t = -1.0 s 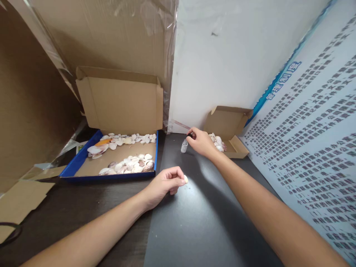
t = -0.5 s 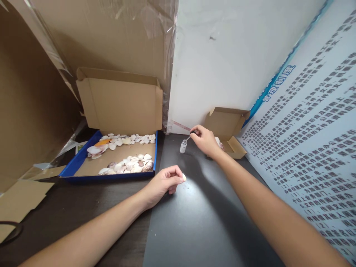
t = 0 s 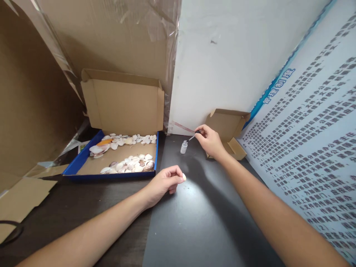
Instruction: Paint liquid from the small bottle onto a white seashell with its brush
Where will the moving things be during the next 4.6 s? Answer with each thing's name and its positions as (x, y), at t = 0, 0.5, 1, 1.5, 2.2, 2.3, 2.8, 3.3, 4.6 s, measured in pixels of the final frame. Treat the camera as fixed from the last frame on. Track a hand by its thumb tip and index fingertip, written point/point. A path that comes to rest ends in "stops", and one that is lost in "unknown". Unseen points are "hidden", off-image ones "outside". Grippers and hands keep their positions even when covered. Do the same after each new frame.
applicator brush with black cap: (193, 137) (190, 136) (203, 159) (198, 172) (197, 174) (197, 174) (198, 173) (196, 179) (199, 178)
left hand: (186, 180)/(180, 180) (186, 180)/(180, 180) (184, 175)/(180, 177) (184, 172)/(179, 174) (185, 172)/(181, 175) (185, 172)/(181, 176) (185, 173)/(181, 178) (186, 178)/(182, 181) (189, 178)/(183, 183)
right hand: (197, 135)/(195, 134) (192, 135)/(192, 134) (207, 158)/(208, 157) (201, 174)/(203, 172) (201, 177)/(203, 174) (202, 178)/(203, 174) (202, 177)/(203, 173) (201, 177)/(202, 176) (201, 183)/(205, 179)

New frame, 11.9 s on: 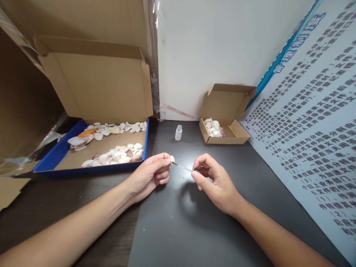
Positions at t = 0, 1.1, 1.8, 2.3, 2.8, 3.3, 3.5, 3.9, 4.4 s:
small white seashell: (172, 159) (173, 159) (175, 161) (174, 160) (174, 160) (175, 161) stops
left hand: (174, 159)/(170, 165) (175, 158)/(170, 164) (177, 161)/(170, 167) (175, 159)/(171, 164) (176, 159)/(170, 166) (176, 160)/(172, 165) (177, 161)/(171, 167) (180, 164)/(176, 170) (177, 163)/(174, 167)

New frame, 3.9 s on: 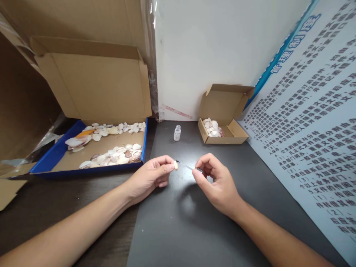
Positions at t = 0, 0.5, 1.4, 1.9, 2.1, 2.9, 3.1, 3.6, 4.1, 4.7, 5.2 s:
applicator brush with black cap: (190, 168) (188, 171) (187, 170) (186, 172) (186, 171) (186, 172) (186, 175) (187, 178) (186, 171) stops
right hand: (192, 172)/(197, 172) (191, 175)/(197, 175) (189, 175)/(195, 175) (189, 178)/(195, 177) (189, 178)/(196, 177) (189, 179)/(195, 178) (189, 180)/(196, 179) (189, 182)/(195, 180) (189, 178)/(196, 178) stops

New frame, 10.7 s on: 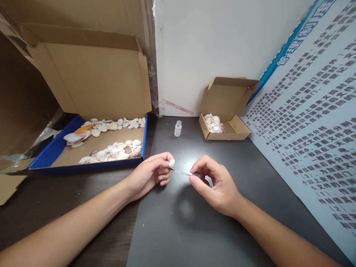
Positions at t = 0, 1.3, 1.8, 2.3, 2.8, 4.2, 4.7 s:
applicator brush with black cap: (185, 173) (187, 171) (187, 172) (187, 169) (187, 172) (191, 167) (190, 168)
right hand: (188, 178)/(192, 177) (190, 177)/(198, 173) (189, 176)/(194, 170) (191, 171)/(195, 169) (194, 171)/(195, 169) (195, 168)/(201, 165) (193, 170)/(199, 166)

